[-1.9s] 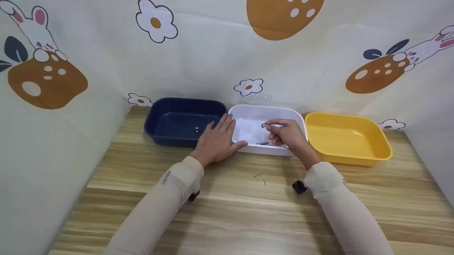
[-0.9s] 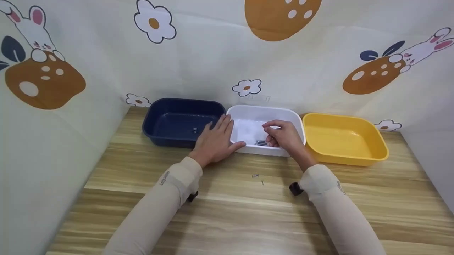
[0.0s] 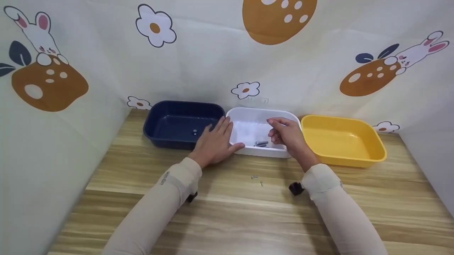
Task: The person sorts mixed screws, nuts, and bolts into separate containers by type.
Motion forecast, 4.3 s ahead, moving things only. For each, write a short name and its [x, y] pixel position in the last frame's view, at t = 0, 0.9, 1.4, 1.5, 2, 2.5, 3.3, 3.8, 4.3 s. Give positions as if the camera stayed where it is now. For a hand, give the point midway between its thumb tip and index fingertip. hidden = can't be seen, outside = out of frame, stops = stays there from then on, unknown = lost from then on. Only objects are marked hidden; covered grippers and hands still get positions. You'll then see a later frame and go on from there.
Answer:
left hand: [234, 135] [245, 140] [256, 175] [253, 180] [253, 173] [253, 177] [253, 179] [252, 183] [253, 186]
right hand: [264, 124] [292, 125] [338, 130] [346, 133] [372, 141] [369, 145] stops

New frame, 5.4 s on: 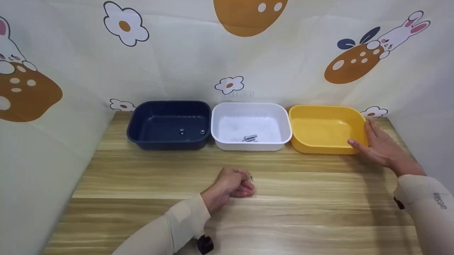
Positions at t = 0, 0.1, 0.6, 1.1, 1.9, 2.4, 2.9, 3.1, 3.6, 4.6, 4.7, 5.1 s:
small dark screw: [250, 178] [251, 177] [275, 170] [300, 152] [309, 136] hidden hidden hidden hidden hidden hidden hidden
left hand: [248, 179] [249, 178] [276, 172] [300, 155] [309, 137] [309, 137] [305, 137] [304, 137] [306, 149] [246, 162] [246, 166] [246, 176]

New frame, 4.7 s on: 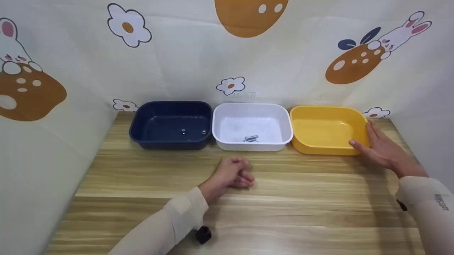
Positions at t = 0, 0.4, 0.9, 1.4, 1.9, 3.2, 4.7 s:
small dark screw: hidden [248, 178] [249, 178] [249, 178] [248, 178] [265, 160] [301, 137]
left hand: [247, 166] [247, 176] [247, 182] [247, 183] [247, 183] [266, 165] [302, 138]

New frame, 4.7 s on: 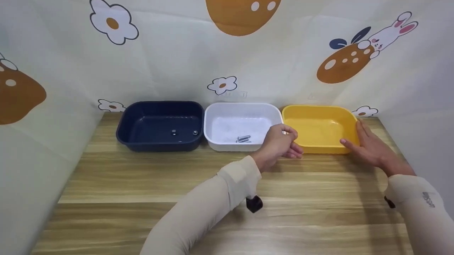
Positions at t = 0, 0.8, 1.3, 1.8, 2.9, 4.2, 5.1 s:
small dark screw: [294, 136] [305, 129] hidden hidden hidden hidden hidden
left hand: [295, 138] [305, 130] [308, 130] [308, 131] [303, 137] [274, 166] [245, 178]

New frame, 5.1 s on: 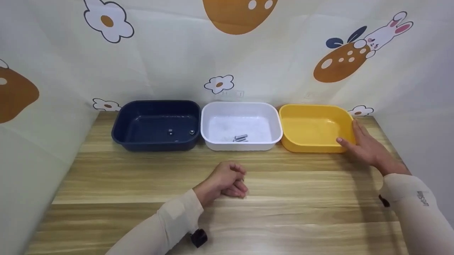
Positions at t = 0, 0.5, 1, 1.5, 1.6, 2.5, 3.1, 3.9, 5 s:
small dark screw: [243, 180] [243, 180] [243, 180] [243, 179] [244, 179] [252, 177] [268, 168] [290, 158] [303, 137]
left hand: [242, 178] [241, 182] [241, 183] [241, 183] [241, 183] [249, 179] [265, 171] [287, 161] [303, 137]

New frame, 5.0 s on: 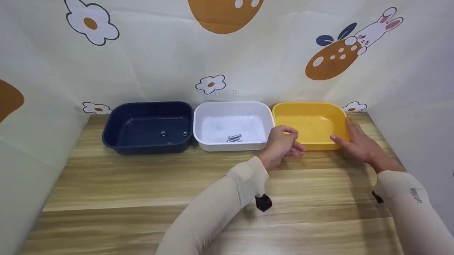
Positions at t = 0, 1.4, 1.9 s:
left hand: [296, 136] [281, 126] [271, 135]

